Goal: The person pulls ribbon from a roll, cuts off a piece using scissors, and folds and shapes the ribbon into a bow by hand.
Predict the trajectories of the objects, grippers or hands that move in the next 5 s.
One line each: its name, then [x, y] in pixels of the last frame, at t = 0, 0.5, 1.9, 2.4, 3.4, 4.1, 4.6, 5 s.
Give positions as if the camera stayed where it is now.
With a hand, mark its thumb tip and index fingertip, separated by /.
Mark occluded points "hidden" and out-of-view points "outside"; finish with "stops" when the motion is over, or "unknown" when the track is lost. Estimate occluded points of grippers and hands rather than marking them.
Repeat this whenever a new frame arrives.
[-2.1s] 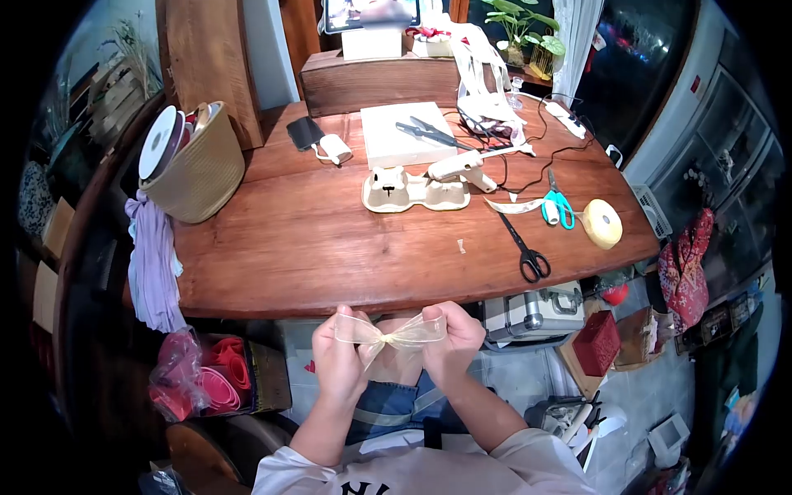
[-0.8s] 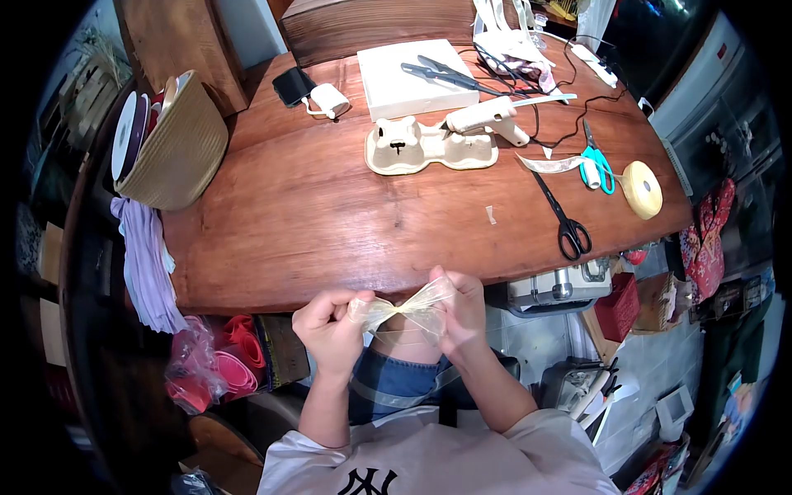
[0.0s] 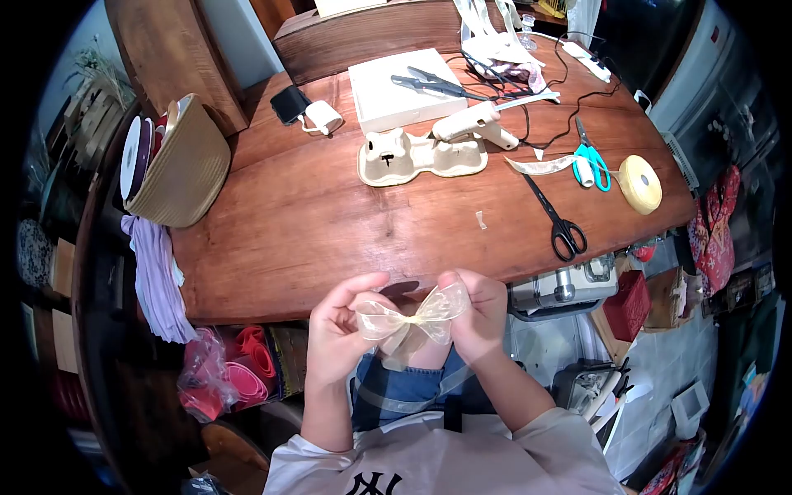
sheer pale yellow ribbon bow with long tails: [411, 321] [405, 315] [390, 298] [404, 318] [413, 333] [407, 337] [415, 307] [395, 281]
left hand: [390, 320]/[386, 283] [364, 309]/[371, 310] [357, 303]/[361, 302] [367, 324]/[375, 324] [390, 347]/[392, 350] [361, 338]/[372, 347] [347, 314]/[360, 310] [366, 324]/[375, 312]
right hand: [442, 276]/[433, 301] [431, 281]/[428, 303] [415, 295]/[405, 277] [436, 296]/[419, 303] [397, 361]/[405, 347] [402, 349]/[405, 330] [426, 298]/[426, 306] [397, 261]/[396, 266]

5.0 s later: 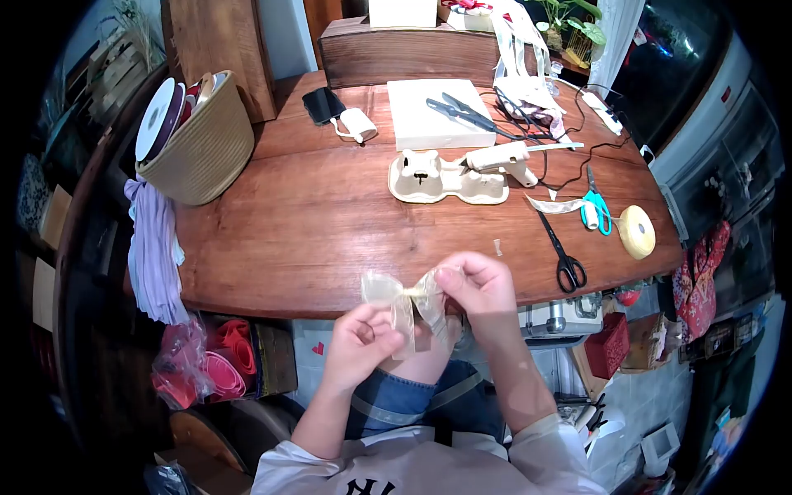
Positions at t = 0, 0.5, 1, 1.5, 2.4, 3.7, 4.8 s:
sheer pale yellow ribbon bow with long tails: [411, 293] [314, 125] [335, 192] stops
sheer pale yellow ribbon length: [415, 418] [415, 418] [415, 418] [465, 401] [490, 403] [461, 399] [438, 392]
left hand: [400, 328]/[408, 318] [266, 254]/[265, 248] [378, 344]/[382, 334] [458, 406]/[463, 382] [411, 385]/[413, 374] [419, 379]/[426, 375] [434, 380]/[426, 373]
right hand: [439, 271]/[436, 276] [334, 88]/[349, 82] [437, 404]/[439, 387] [468, 390]/[469, 388] [525, 377]/[525, 371] [490, 376]/[473, 363] [442, 391]/[446, 372]

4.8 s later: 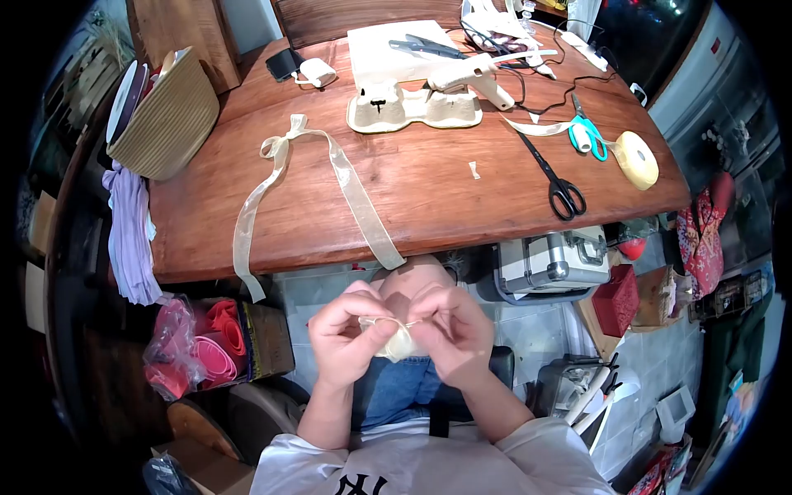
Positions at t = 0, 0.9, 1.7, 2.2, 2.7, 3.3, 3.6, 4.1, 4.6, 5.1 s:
sheer pale yellow ribbon length: [396, 339] [406, 336] [395, 341] [409, 339] [406, 341] [406, 335] [404, 332] [395, 338] [390, 319] [391, 321]
left hand: [398, 327]/[387, 318] [400, 328]/[392, 318] [391, 324]/[388, 313] [403, 323]/[393, 301] [408, 329]/[409, 304] [401, 331]/[404, 300] [398, 351]/[410, 336] [379, 321]/[378, 315] [363, 307]/[362, 307] [355, 303]/[355, 301]
right hand: [407, 341]/[410, 313] [417, 323]/[423, 309] [402, 350]/[401, 328] [409, 349]/[406, 336] [412, 343]/[398, 341] [417, 333]/[403, 338] [416, 329]/[402, 334] [456, 300]/[454, 266] [415, 327]/[424, 320] [408, 341]/[411, 312]

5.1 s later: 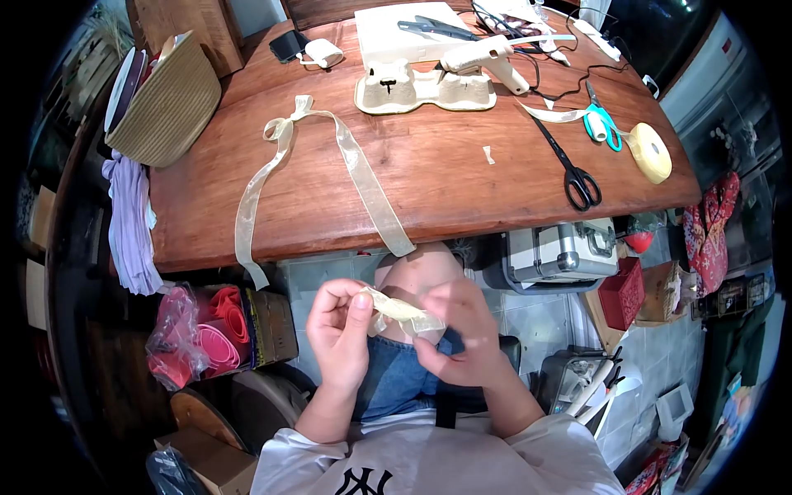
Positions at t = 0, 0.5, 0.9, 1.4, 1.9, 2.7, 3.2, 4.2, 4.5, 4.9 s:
sheer pale yellow ribbon length: [400, 312] [411, 307] [417, 287] [423, 297] [418, 292] [405, 323] [416, 310] [427, 315] [430, 318] [416, 333]
left hand: [364, 294]/[364, 292] [374, 306]/[369, 301] [426, 317]/[390, 277] [387, 305]/[399, 308] [389, 322]/[391, 288] [361, 320]/[357, 320] [390, 301]/[395, 297] [410, 324]/[405, 316] [400, 326]/[404, 317] [389, 312]/[401, 326]
right hand: [419, 335]/[424, 304] [463, 300]/[458, 302] [464, 283]/[457, 286] [465, 272]/[461, 272] [464, 277]/[459, 276] [448, 301]/[448, 315] [462, 298]/[458, 300] [454, 296]/[463, 300] [461, 295]/[465, 296] [429, 331]/[446, 319]

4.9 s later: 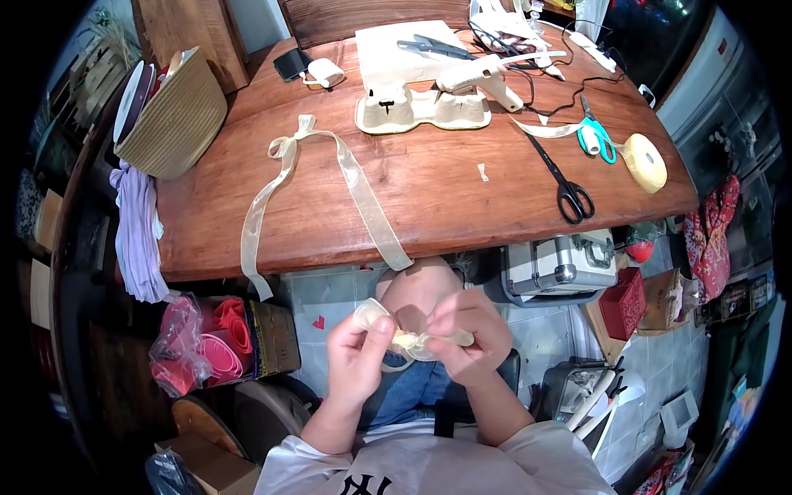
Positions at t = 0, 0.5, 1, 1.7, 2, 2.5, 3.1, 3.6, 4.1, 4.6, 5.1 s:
sheer pale yellow ribbon length: [410, 342] [396, 365] [404, 372] [403, 365] [416, 343] [426, 330] [414, 335] [421, 337] [444, 309] [432, 327] [426, 327]
left hand: [385, 322]/[396, 336] [355, 350]/[367, 356] [365, 362]/[379, 356] [372, 370]/[371, 350] [422, 370]/[379, 331] [392, 337]/[400, 333] [375, 327]/[388, 334] [367, 310]/[373, 311] [417, 325]/[392, 314] [396, 315]/[413, 322] [395, 341]/[399, 332]
right hand: [422, 339]/[438, 328] [429, 376]/[428, 374] [430, 377]/[435, 377] [488, 332]/[474, 305] [442, 333]/[443, 335] [461, 309]/[456, 314] [458, 321]/[446, 327] [491, 301]/[471, 315] [505, 295]/[481, 307] [495, 285]/[468, 298] [476, 275]/[448, 294]

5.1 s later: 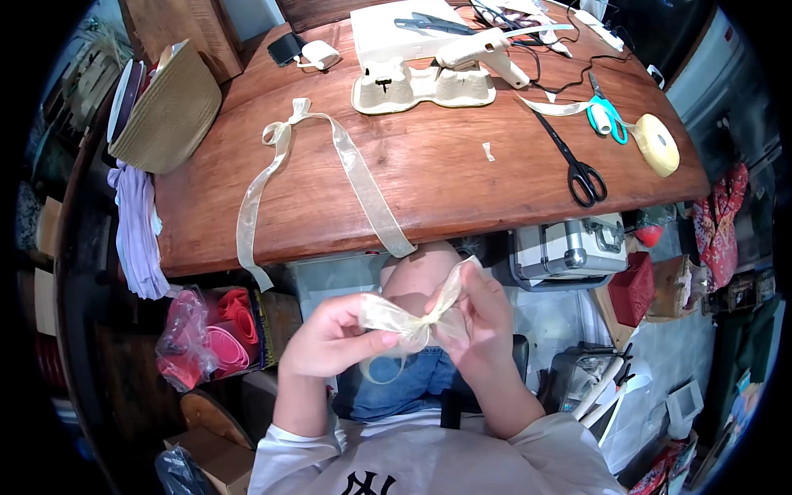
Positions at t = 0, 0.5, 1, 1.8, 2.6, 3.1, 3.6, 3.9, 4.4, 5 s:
sheer pale yellow ribbon length: [428, 321] [416, 303] [407, 311] [374, 312] [395, 326] [417, 308] [423, 320] [430, 326] stops
left hand: [395, 336]/[400, 326] [375, 319]/[379, 297] [360, 315]/[366, 302] [326, 282]/[343, 296] [349, 292]/[358, 304] [352, 297]/[359, 293] [368, 304]/[378, 315] [370, 305]/[376, 307] [383, 309]/[396, 320] [366, 309]/[378, 322]
right hand: [482, 264]/[452, 286] [464, 265]/[436, 274] [458, 268]/[429, 273] [445, 308]/[443, 265] [456, 281]/[457, 260] [465, 278]/[452, 263] [475, 290]/[463, 282] [478, 301]/[469, 286] [476, 293]/[465, 288] [498, 282]/[478, 280]

